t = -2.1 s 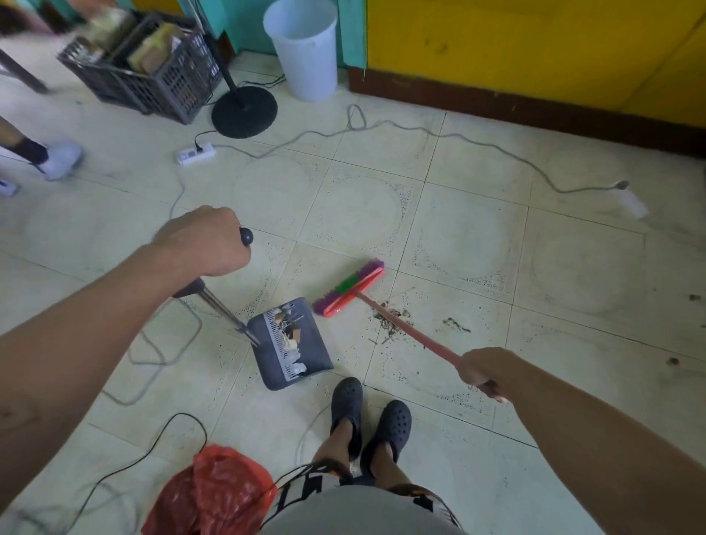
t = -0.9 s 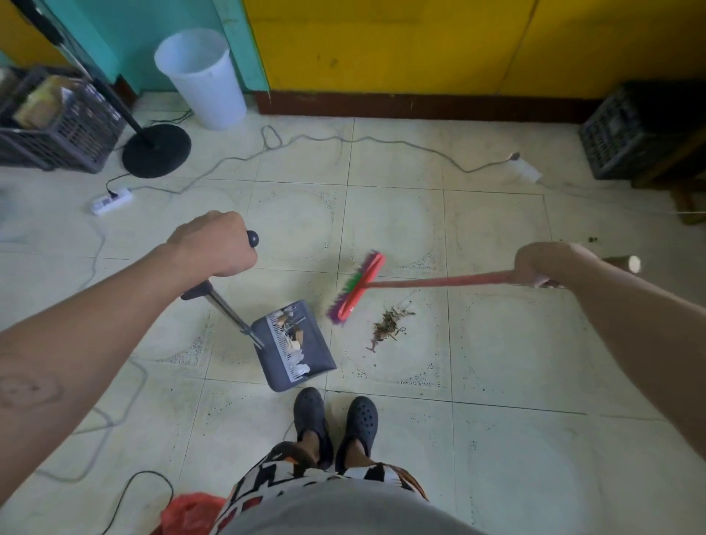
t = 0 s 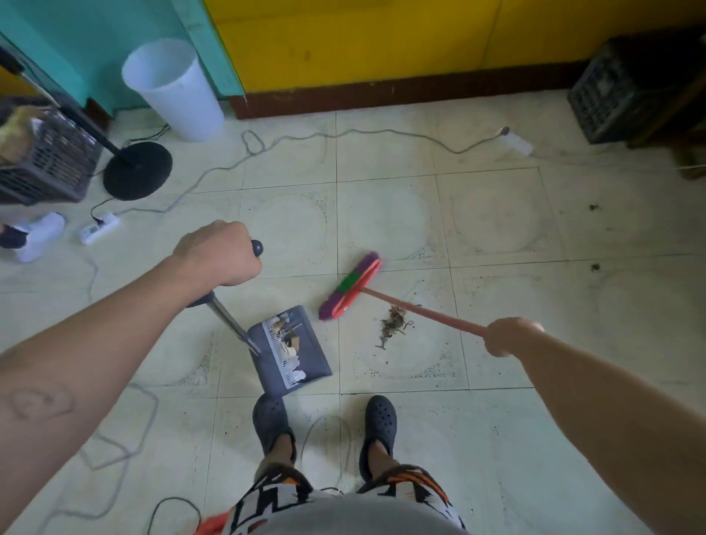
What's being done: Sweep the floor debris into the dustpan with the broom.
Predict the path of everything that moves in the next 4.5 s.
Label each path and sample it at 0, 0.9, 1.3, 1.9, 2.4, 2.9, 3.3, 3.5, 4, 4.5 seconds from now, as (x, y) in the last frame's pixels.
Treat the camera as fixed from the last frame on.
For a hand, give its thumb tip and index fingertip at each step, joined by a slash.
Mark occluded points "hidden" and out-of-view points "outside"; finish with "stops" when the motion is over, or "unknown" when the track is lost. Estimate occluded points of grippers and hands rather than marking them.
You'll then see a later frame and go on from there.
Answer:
gray long-handled dustpan: (289, 352) (235, 322) (208, 325) (233, 316) (271, 315) (264, 322) (217, 334) (210, 336) (218, 341) (207, 341)
red broom with purple and green bristles: (352, 287) (345, 313) (301, 349) (340, 269) (403, 254) (382, 295) (301, 347) (313, 334) (410, 363) (331, 376)
left hand: (247, 254)/(245, 252) (248, 258)/(242, 259) (228, 270)/(225, 269) (251, 264)/(245, 262) (263, 259)/(247, 264) (273, 258)/(265, 262) (254, 283)/(243, 285) (245, 286)/(238, 286) (250, 298)/(249, 298) (241, 296)/(232, 294)
right hand: (497, 342)/(491, 337) (405, 458)/(409, 503) (364, 490)/outside (391, 379)/(400, 417) (416, 351)/(418, 358) (372, 416)/(386, 408) (311, 500)/(313, 502) (317, 512)/(322, 505) (390, 462)/(388, 469) (281, 462)/(293, 464)

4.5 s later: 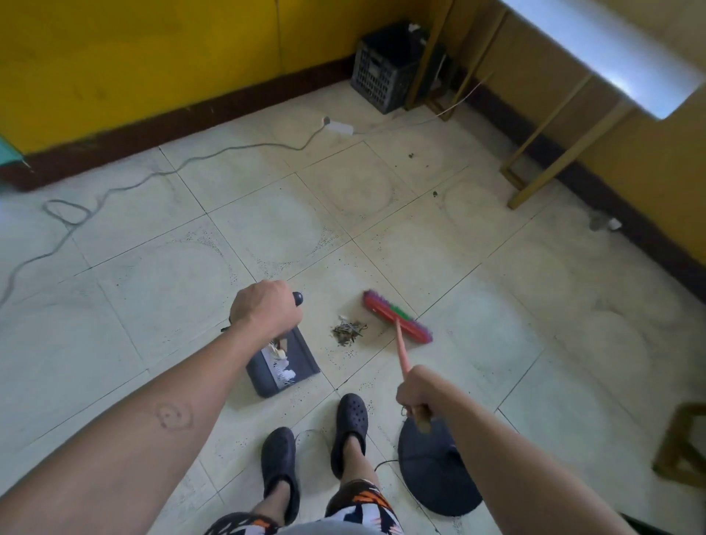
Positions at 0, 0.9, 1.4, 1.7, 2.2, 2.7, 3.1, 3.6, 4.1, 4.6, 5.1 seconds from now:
gray long-handled dustpan: (282, 362) (262, 377) (287, 366) (289, 365) (300, 365) (291, 374) (283, 373) (262, 379) (252, 382) (216, 390) (203, 395)
red broom with purple and green bristles: (397, 317) (344, 333) (387, 319) (388, 310) (356, 314) (307, 355) (346, 297) (285, 357) (322, 315) (270, 348) (239, 325)
left hand: (289, 302)/(278, 307) (275, 306)/(265, 310) (314, 303)/(291, 306) (317, 305)/(285, 315) (344, 292)/(310, 306) (348, 295)/(315, 309) (329, 293)/(296, 306) (317, 303)/(281, 312) (285, 305)/(244, 317) (253, 312)/(213, 326) (240, 307)/(201, 323)
right hand: (412, 397)/(416, 396) (433, 410)/(432, 414) (433, 403)/(435, 413) (445, 394)/(447, 394) (402, 429)/(404, 418) (419, 469)/(425, 462) (447, 414)/(448, 419) (387, 447)/(396, 442) (422, 421)/(428, 420) (343, 445)/(338, 449) (368, 408)/(375, 401)

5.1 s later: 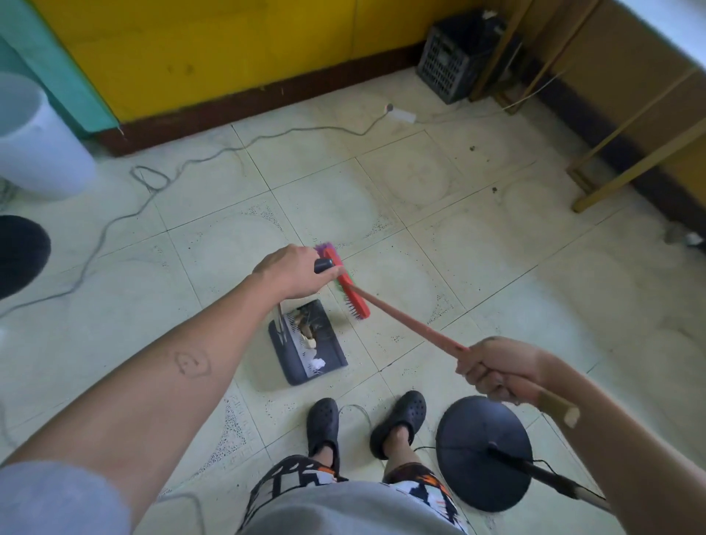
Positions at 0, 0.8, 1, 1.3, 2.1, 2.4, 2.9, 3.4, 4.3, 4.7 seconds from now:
gray long-handled dustpan: (307, 342) (279, 344) (276, 349) (267, 359) (218, 382) (217, 377) (231, 365) (228, 369) (250, 384) (292, 388)
red broom with purple and green bristles: (344, 282) (330, 300) (280, 330) (290, 290) (233, 284) (252, 271) (343, 248) (301, 311) (303, 319) (350, 313)
left hand: (343, 267)/(308, 278) (311, 267)/(272, 285) (309, 268)/(272, 285) (282, 280)/(250, 299) (216, 306)/(179, 334) (217, 298)/(178, 328) (232, 291)/(202, 318) (250, 274)/(228, 297) (263, 303)/(235, 328) (308, 310)/(278, 331)
right hand: (462, 373)/(476, 366) (388, 398)/(381, 399) (395, 388)/(403, 379) (407, 365)/(418, 359) (355, 298)/(367, 286) (370, 295)/(375, 283) (385, 303)/(383, 305) (417, 379)/(418, 382) (451, 342)/(461, 345) (512, 330)/(537, 341)

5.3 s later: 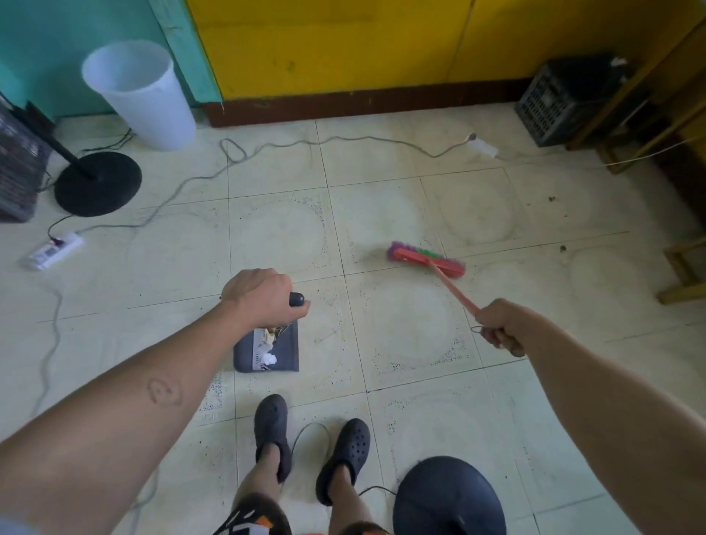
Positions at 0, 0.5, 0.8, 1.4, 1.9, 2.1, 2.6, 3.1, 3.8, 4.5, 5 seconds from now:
gray long-handled dustpan: (267, 341) (259, 331) (220, 335) (160, 336) (155, 335) (157, 337) (142, 344) (114, 370) (93, 377) (62, 396) (28, 406)
red broom with purple and green bristles: (426, 260) (399, 283) (305, 323) (301, 309) (229, 328) (167, 321) (223, 285) (189, 331) (162, 293) (42, 370) (109, 301)
left hand: (305, 297)/(273, 307) (305, 284)/(276, 295) (280, 282)/(250, 289) (213, 284)/(181, 293) (214, 279)/(182, 285) (211, 274)/(181, 281) (166, 284)/(128, 291) (144, 292)/(110, 312) (99, 292)/(68, 310) (76, 310)/(50, 330) (13, 317)/outside
right hand: (483, 322)/(489, 342) (427, 384)/(429, 390) (371, 412)/(370, 421) (326, 410)/(338, 423) (221, 442)/(219, 444) (199, 440)/(195, 435) (257, 427)/(252, 430) (209, 449)/(208, 453) (214, 419)/(206, 417) (155, 447)/(128, 443) (191, 392)/(183, 391)

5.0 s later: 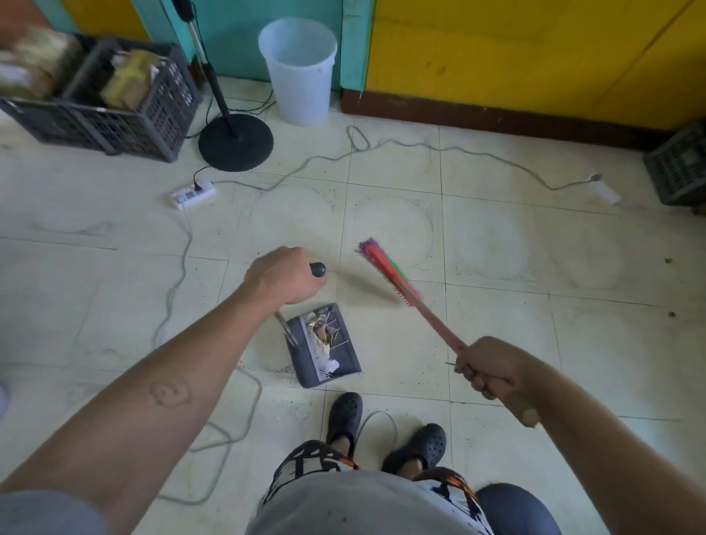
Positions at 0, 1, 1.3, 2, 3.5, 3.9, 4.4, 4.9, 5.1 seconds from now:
gray long-handled dustpan: (322, 345) (221, 365) (226, 387) (353, 438) (175, 368) (79, 361) (72, 413) (204, 462) (265, 440)
red broom with purple and green bristles: (388, 271) (275, 255) (279, 263) (386, 361) (199, 219) (159, 230) (123, 303) (218, 333) (264, 310)
left hand: (316, 266)/(296, 281) (175, 314)/(164, 329) (175, 325)/(165, 342) (292, 339)/(280, 354) (115, 331)/(98, 344) (25, 359)/outside outside (59, 385)/(47, 410) (126, 377)/(120, 396)
right hand: (461, 372)/(461, 370) (319, 325)/(324, 322) (341, 349)/(332, 355) (589, 408)/(586, 408) (330, 290)/(319, 296) (213, 305)/(218, 309) (251, 332)/(252, 330) (368, 314)/(363, 304) (403, 305)/(399, 295)

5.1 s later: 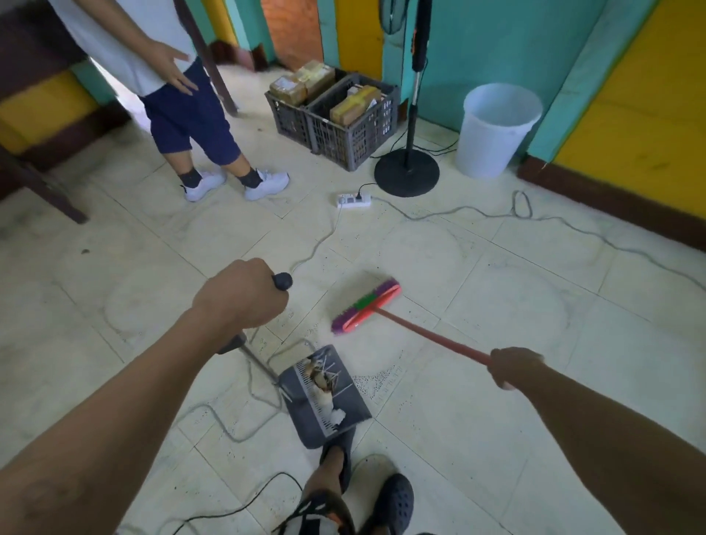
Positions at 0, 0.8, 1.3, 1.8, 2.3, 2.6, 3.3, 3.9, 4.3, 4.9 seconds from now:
gray long-handled dustpan: (323, 397) (485, 455) (527, 493) (530, 493) (523, 488) (517, 482) (497, 476) (515, 504) outside outside
red broom with purple and green bristles: (367, 307) (575, 472) (665, 508) outside (595, 509) (607, 487) (587, 510) outside outside outside
left hand: (265, 290)/(257, 299) (488, 373)/(474, 383) (536, 425)/(522, 421) (586, 441)/(550, 424) (602, 449)/(568, 429) (595, 444)/(559, 424) (583, 431)/(543, 417) (594, 427)/(553, 425) (642, 439)/(595, 440) outside/(694, 425)
right hand: (498, 373)/(498, 363) outside outside outside outside outside outside outside outside outside

